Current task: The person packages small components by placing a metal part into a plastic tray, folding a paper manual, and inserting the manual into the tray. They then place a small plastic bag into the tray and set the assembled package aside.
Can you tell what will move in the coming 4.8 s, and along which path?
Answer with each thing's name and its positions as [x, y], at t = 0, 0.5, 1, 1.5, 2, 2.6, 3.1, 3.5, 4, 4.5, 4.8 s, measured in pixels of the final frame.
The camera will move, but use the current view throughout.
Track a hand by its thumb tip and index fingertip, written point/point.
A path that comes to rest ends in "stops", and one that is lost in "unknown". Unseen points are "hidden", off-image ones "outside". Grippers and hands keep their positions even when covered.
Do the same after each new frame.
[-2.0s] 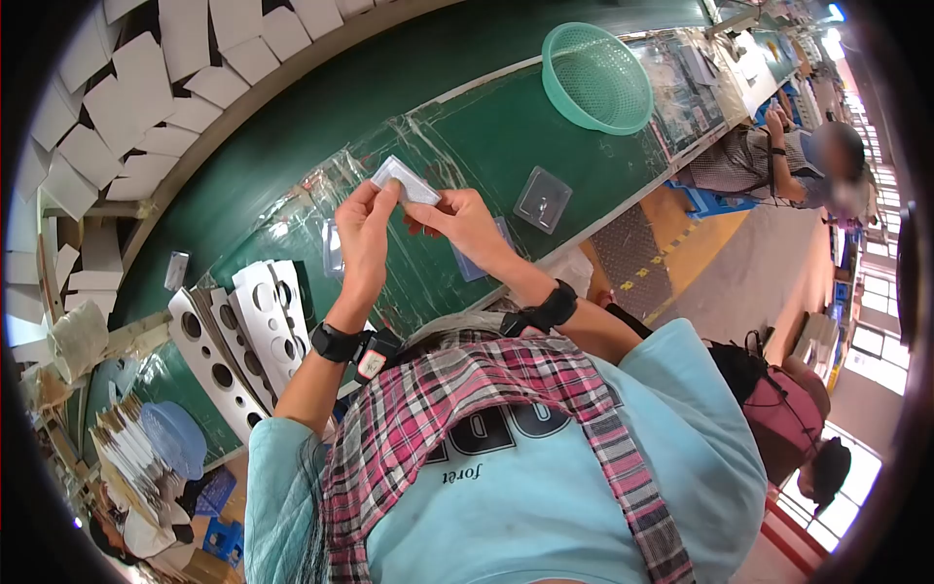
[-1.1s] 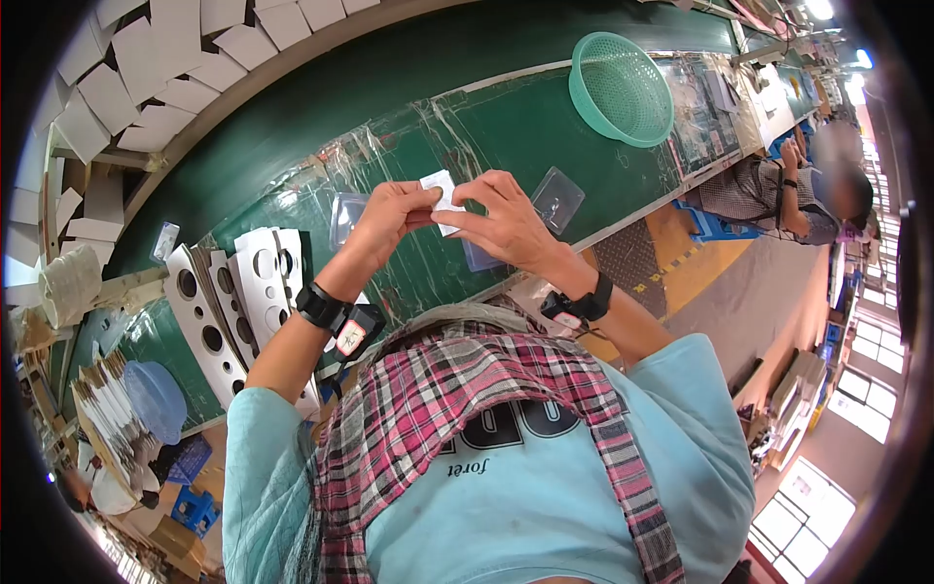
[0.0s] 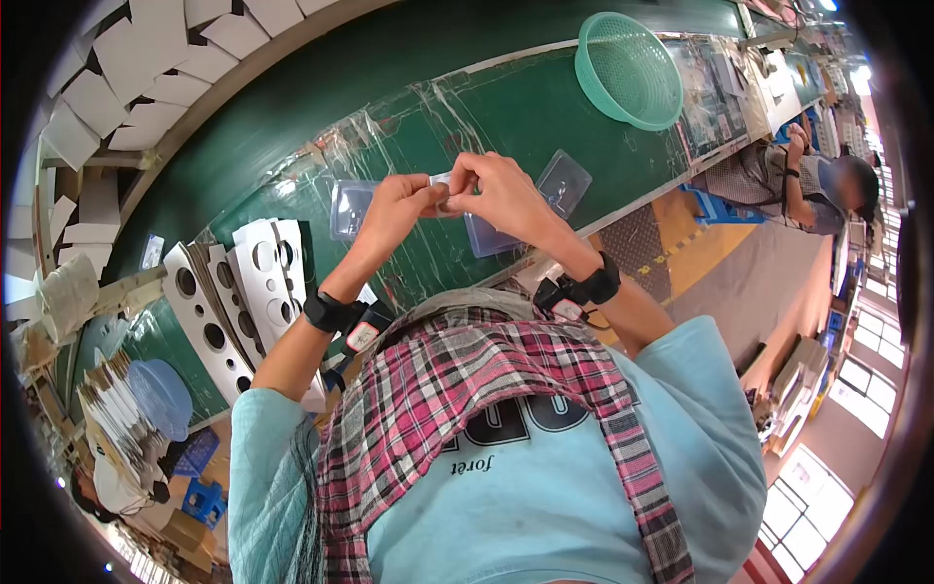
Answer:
white paper manual: [442, 184] [450, 186] [457, 168] [448, 181] [470, 173] [519, 176] [538, 200] [533, 205] [509, 212] [491, 218] [470, 222]
white paper manual: hidden hidden [336, 296] [336, 296] [336, 296] [336, 296] [336, 296] [336, 296] [336, 296] [347, 300] [382, 277]
left hand: [438, 187]/[444, 203] [441, 184]/[442, 191] [455, 180]/[443, 150] [459, 199]/[445, 161] [457, 173]/[452, 183] [511, 185]/[513, 179] [516, 192]/[520, 202] [525, 192]/[523, 183] [518, 209]/[528, 214] [341, 294]/[333, 273] [384, 272]/[362, 269]
right hand: [453, 208]/[462, 192] [451, 201]/[453, 184] [460, 169]/[463, 178] [459, 183]/[466, 187] [480, 177]/[479, 176] [530, 191]/[523, 173] [561, 200]/[550, 193] [546, 196]/[543, 196] [512, 185]/[497, 155] [467, 222]/[452, 221] [454, 236]/[450, 214]

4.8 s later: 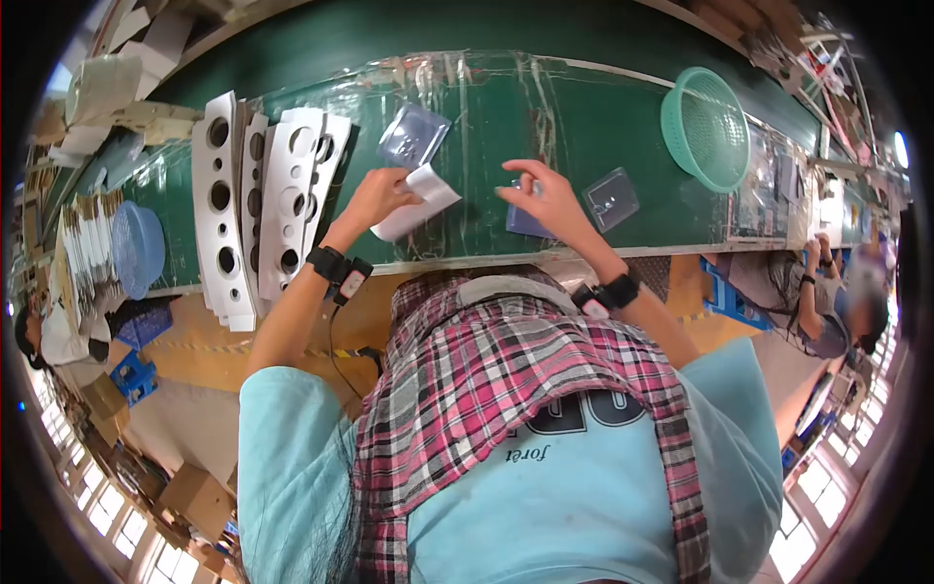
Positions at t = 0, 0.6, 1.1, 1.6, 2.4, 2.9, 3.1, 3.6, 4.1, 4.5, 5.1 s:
white paper manual: [417, 201] [556, 126] [552, 115] [549, 118] [548, 122] [549, 118] stops
left hand: [417, 202]/[397, 191] [517, 158]/[539, 120] [518, 131]/[516, 128] [510, 122]/[513, 100] [504, 127]/[513, 103] [520, 173]/[535, 132] [497, 167]/[510, 126] [510, 137]/[518, 123] [516, 126]/[515, 119] [516, 109]/[515, 106] [512, 108]/[514, 96]
right hand: [506, 189]/[509, 170] [569, 151]/[576, 166] [570, 157]/[577, 148] [567, 144]/[574, 153] [564, 149]/[574, 156] [565, 148]/[575, 155] [564, 149]/[576, 151] [537, 153]/[548, 134] [545, 146]/[553, 133] [562, 136]/[570, 132] [563, 131]/[576, 123]

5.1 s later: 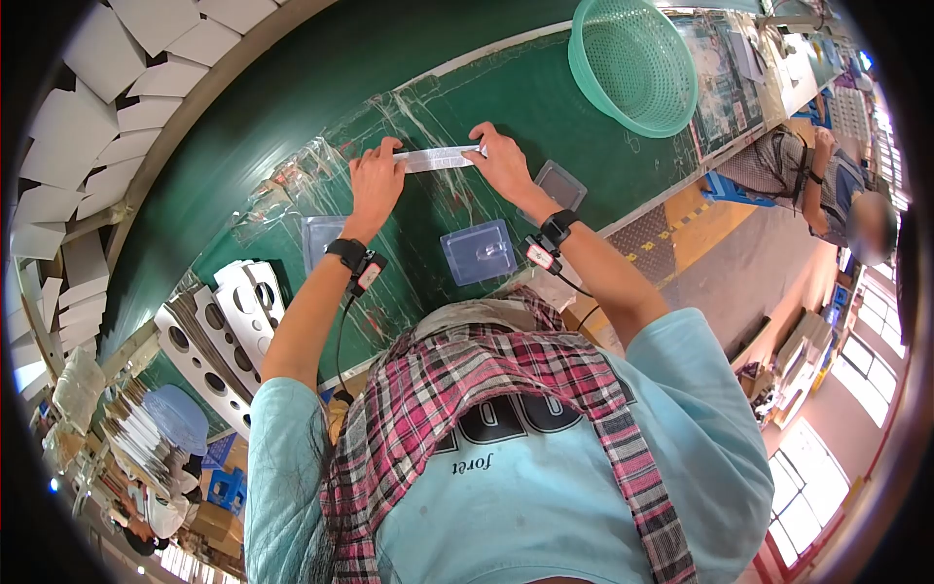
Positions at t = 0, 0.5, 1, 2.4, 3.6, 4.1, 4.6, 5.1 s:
white paper manual: hidden hidden hidden [540, 207] [462, 306] [470, 275] [462, 275] [498, 274]
white paper manual: [438, 158] [435, 158] [450, 158] [431, 261] [413, 272] [426, 262] [418, 255] [366, 240]
left hand: [400, 162]/[396, 149] [421, 209]/[414, 164] [418, 171]/[423, 155] [400, 265]/[400, 276] [403, 247]/[412, 252] [407, 263]/[430, 246] [411, 259]/[428, 258] [351, 240]/[370, 239]
right hand: [466, 154]/[477, 136] [469, 154]/[478, 138] [468, 154]/[477, 141] [525, 225]/[529, 215] [430, 309]/[412, 303] [430, 275]/[439, 242] [429, 271]/[434, 234] [459, 258]/[457, 234]

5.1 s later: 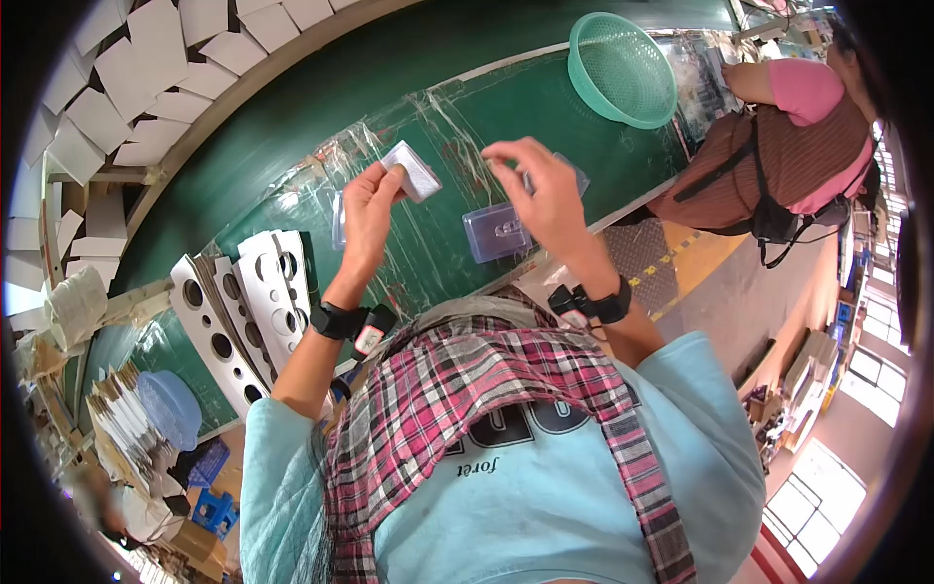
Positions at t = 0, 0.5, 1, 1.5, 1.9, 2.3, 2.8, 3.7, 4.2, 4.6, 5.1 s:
white paper manual: [527, 181] [483, 209] [480, 210] [476, 210] [476, 198] [482, 197] [479, 200] [482, 213] [487, 195] [491, 180] [504, 196]
white paper manual: [412, 171] [443, 181] [442, 202] [442, 196] [440, 199] [447, 193] [440, 189] [451, 200] [451, 199] [473, 198] [504, 196]
left hand: [399, 167]/[414, 172] [427, 178]/[440, 182] [434, 192]/[448, 198] [439, 202]/[450, 212] [437, 201]/[447, 209] [442, 210]/[445, 213] [431, 202]/[432, 203] [433, 203]/[439, 204] [441, 195]/[446, 204] [463, 190]/[468, 201] [449, 209]/[447, 215]
right hand: [495, 167]/[494, 148] [446, 211]/[447, 221] [456, 235]/[444, 219] [446, 223]/[453, 211] [446, 209]/[462, 195] [448, 199]/[454, 206] [449, 202]/[446, 199] [462, 188]/[452, 194] [462, 185]/[452, 189] [468, 172]/[456, 170] [505, 160]/[489, 152]

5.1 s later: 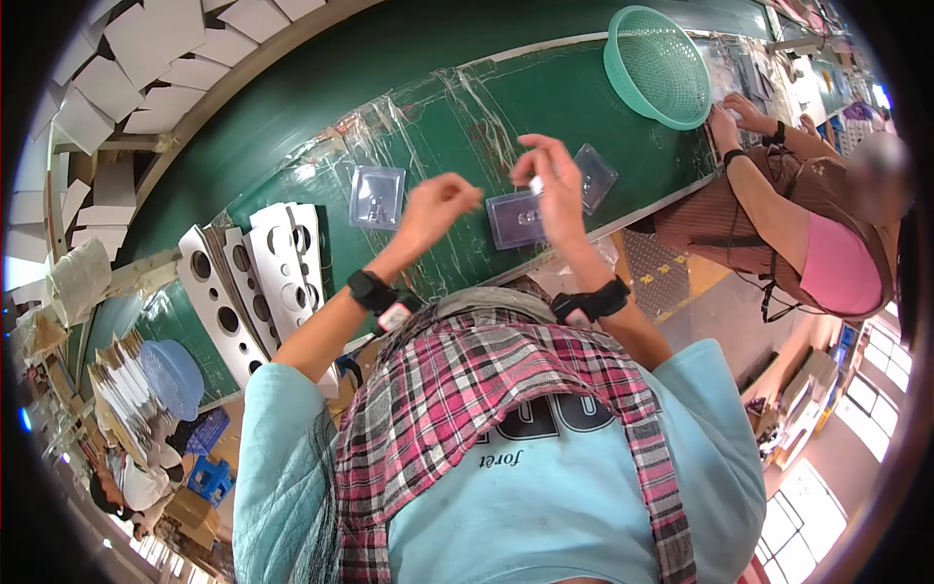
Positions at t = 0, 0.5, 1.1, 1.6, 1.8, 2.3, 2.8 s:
white paper manual: [536, 185] [543, 204] [549, 220] [527, 215] [529, 212] hidden hidden
white paper manual: [536, 185] [543, 204] [549, 220] [527, 215] [529, 212] hidden hidden
clear plastic tray: [376, 197] [377, 197] [389, 207] [402, 213] [388, 189] [410, 195] [431, 215]
bluish plastic tray: [518, 219] [510, 218] [508, 224] [489, 203] [496, 197] [480, 171] [437, 203]
left hand: [475, 193]/[472, 199] [373, 209]/[343, 187] [368, 206]/[370, 205] [380, 210]/[386, 207] [370, 198]/[369, 185] [394, 195]/[402, 190] [400, 200]/[422, 200]
right hand: [540, 149]/[522, 138] [528, 224]/[547, 217] [529, 225]/[523, 208] [510, 216]/[501, 197] [513, 210]/[506, 191] [501, 205]/[486, 188] [459, 244]/[429, 240]

